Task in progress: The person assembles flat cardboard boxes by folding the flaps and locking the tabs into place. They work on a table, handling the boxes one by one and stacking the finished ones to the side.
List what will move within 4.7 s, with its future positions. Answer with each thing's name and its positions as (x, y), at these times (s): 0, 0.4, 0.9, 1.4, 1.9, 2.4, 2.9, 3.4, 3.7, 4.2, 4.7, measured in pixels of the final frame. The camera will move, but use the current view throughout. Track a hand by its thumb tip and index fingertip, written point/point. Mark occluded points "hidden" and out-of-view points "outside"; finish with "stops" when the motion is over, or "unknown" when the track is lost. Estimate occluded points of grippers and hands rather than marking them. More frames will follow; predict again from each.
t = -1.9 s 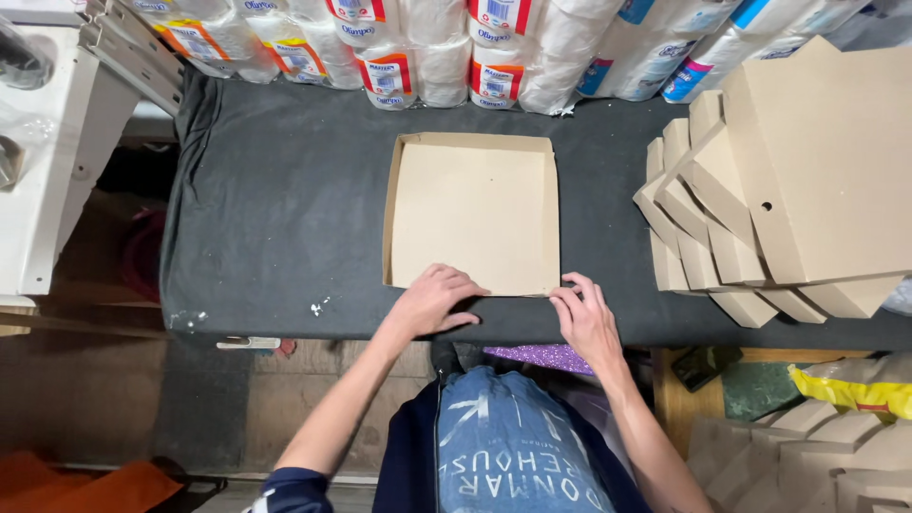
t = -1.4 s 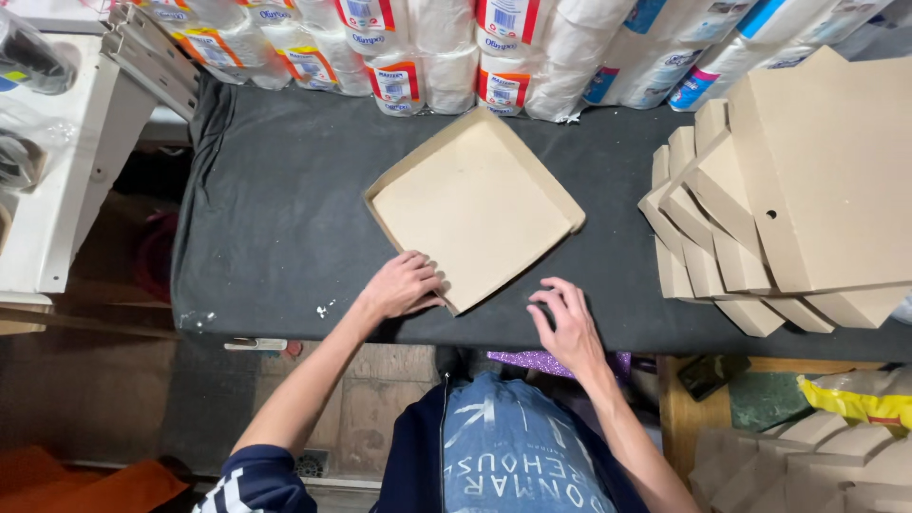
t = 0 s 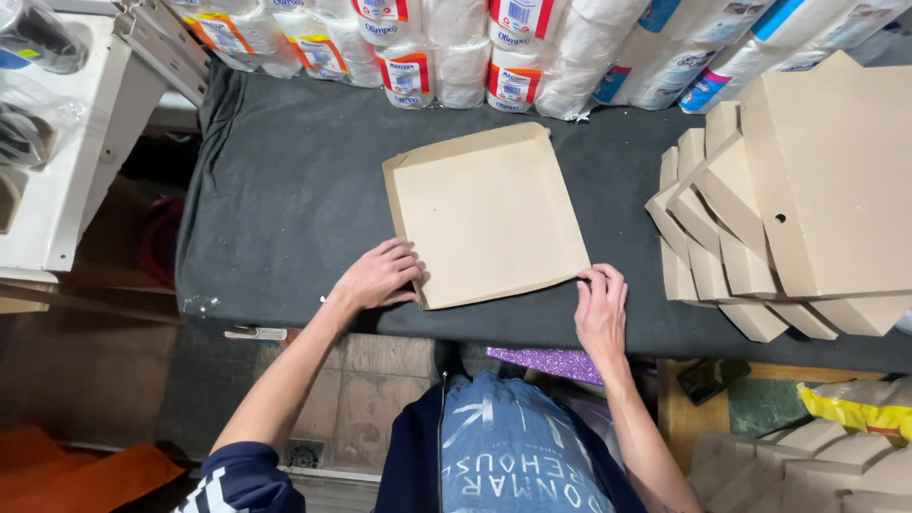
brown cardboard box: (487, 217) (463, 212) (464, 214) (466, 227) (296, 160) (279, 216) (287, 223) (289, 233) (294, 221) (298, 223) (308, 222)
left hand: (423, 301)/(416, 278) (495, 302)/(484, 301) (500, 305)/(489, 306) (431, 305)/(451, 286) (288, 283)/(290, 274) (280, 282)/(269, 287) (287, 289)/(269, 300) (295, 297)/(271, 311) (269, 286)/(243, 297) (270, 254)/(243, 243) (328, 161)/(297, 145)
right hand: (581, 285)/(581, 281) (516, 316)/(518, 310) (532, 313)/(532, 312) (555, 314)/(552, 304) (543, 295)/(546, 268) (518, 298)/(520, 272) (379, 284)/(394, 253) (366, 265)/(392, 238) (374, 257)/(393, 222) (373, 262)/(396, 217) (421, 306)/(408, 284)

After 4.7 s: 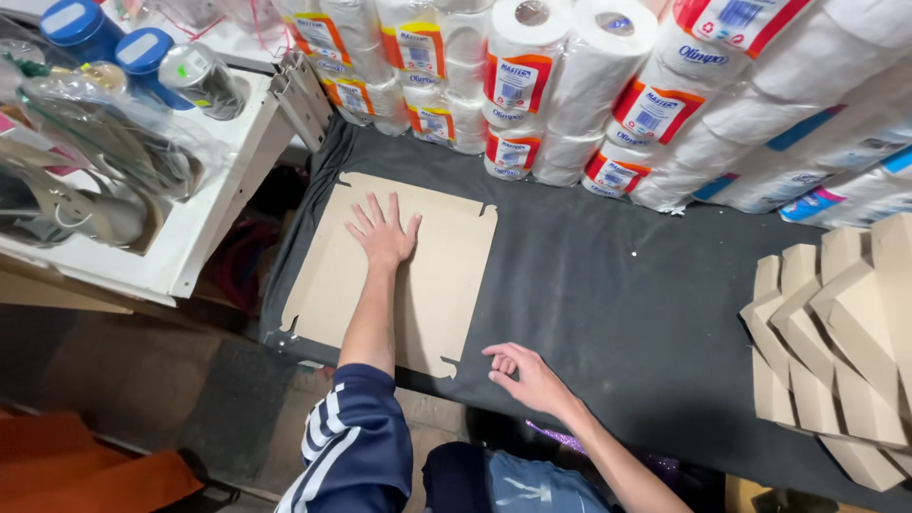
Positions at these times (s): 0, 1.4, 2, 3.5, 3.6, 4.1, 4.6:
brown cardboard box: hidden outside (860, 360) (625, 341) (638, 344) (635, 331) (626, 316)
left hand: (421, 218)/(393, 198) (582, 344)/(573, 310) (669, 351)/(661, 321) (534, 327)/(530, 300) (576, 357)/(576, 344) (632, 409)/(614, 408) (621, 402)/(607, 400)
right hand: (495, 377)/(484, 352) outside (745, 486)/(770, 490) (658, 381)/(675, 347) (654, 398)/(667, 379) (658, 427)/(656, 420) (639, 412)/(639, 408)

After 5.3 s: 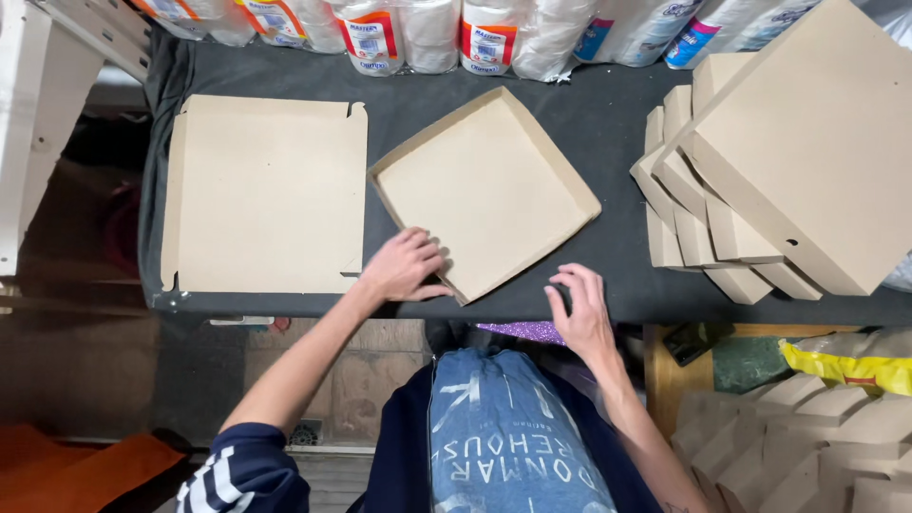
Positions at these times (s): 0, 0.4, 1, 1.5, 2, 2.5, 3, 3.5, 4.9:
brown cardboard box: (484, 194) (478, 195) (482, 198) (488, 195) (485, 187) (485, 189) (497, 200) (486, 188) (376, 142)
left hand: (452, 294)/(432, 267) (520, 285)/(505, 286) (513, 293)/(503, 288) (395, 275)/(408, 243) (509, 287)/(497, 284) (514, 290)/(505, 289) (418, 287)/(411, 255) (518, 288)/(505, 286) (358, 260)/(354, 250)
right hand: (549, 290)/(554, 280) (541, 296)/(542, 290) (564, 293)/(566, 291) (579, 283)/(578, 280) (529, 300)/(532, 292) (555, 298)/(557, 295) (587, 287)/(588, 279) (534, 299)/(535, 291) (503, 263)/(504, 235)

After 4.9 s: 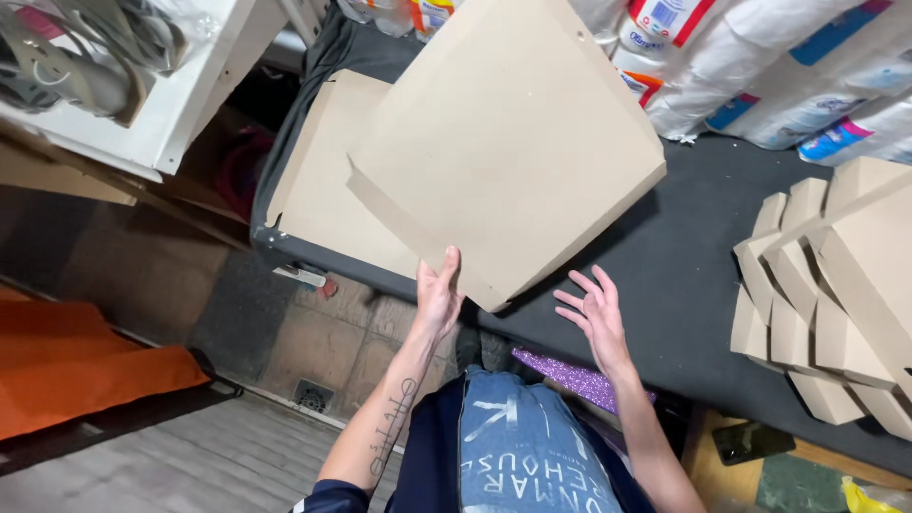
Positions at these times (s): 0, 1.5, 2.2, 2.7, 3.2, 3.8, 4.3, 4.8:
brown cardboard box: (506, 150) (373, 173) (377, 179) (379, 177) (381, 177) stops
brown cardboard box: (872, 292) (872, 292) (872, 292) (872, 292) (872, 292) (872, 292) (872, 292) outside
left hand: (454, 251)/(452, 241) (280, 198)/(276, 185) (284, 196)/(280, 185) (288, 200)/(288, 193) (284, 203)/(289, 190) (444, 224)/(418, 190) (561, 223)/(546, 179) (869, 234)/(838, 209)
right hand: (592, 295)/(595, 270) (411, 242)/(459, 188) (429, 252)/(470, 204) (423, 253)/(467, 205) (423, 257)/(466, 205) (495, 281)/(512, 247) outside outside

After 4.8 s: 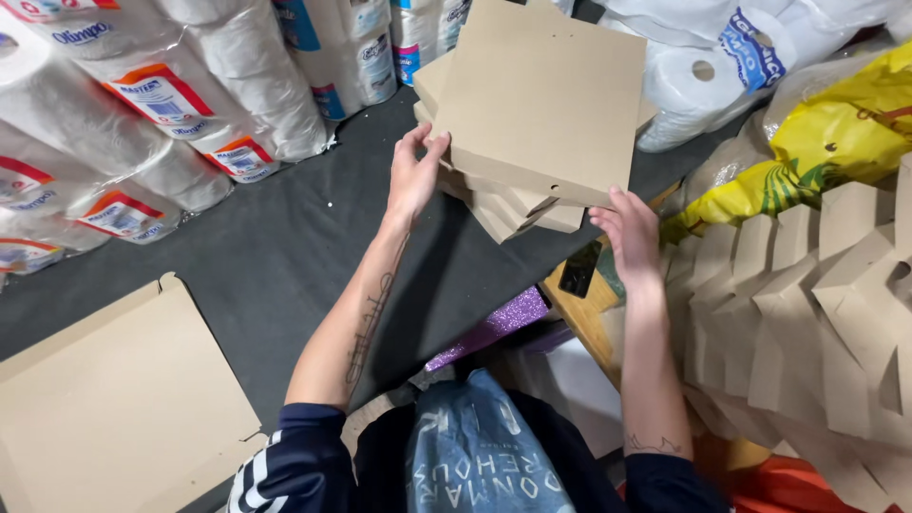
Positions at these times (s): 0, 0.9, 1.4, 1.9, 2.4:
brown cardboard box: (542, 100) (354, 297) (345, 274) (342, 282) (334, 279)
left hand: (446, 137)/(427, 129) (248, 358)/(258, 351) (227, 359)/(226, 330) (374, 349)/(362, 335) (396, 329)/(387, 339)
right hand: (613, 190)/(611, 188) (419, 283)/(415, 275) (409, 265)/(401, 246) (414, 319)/(411, 305) (415, 328)/(412, 327)

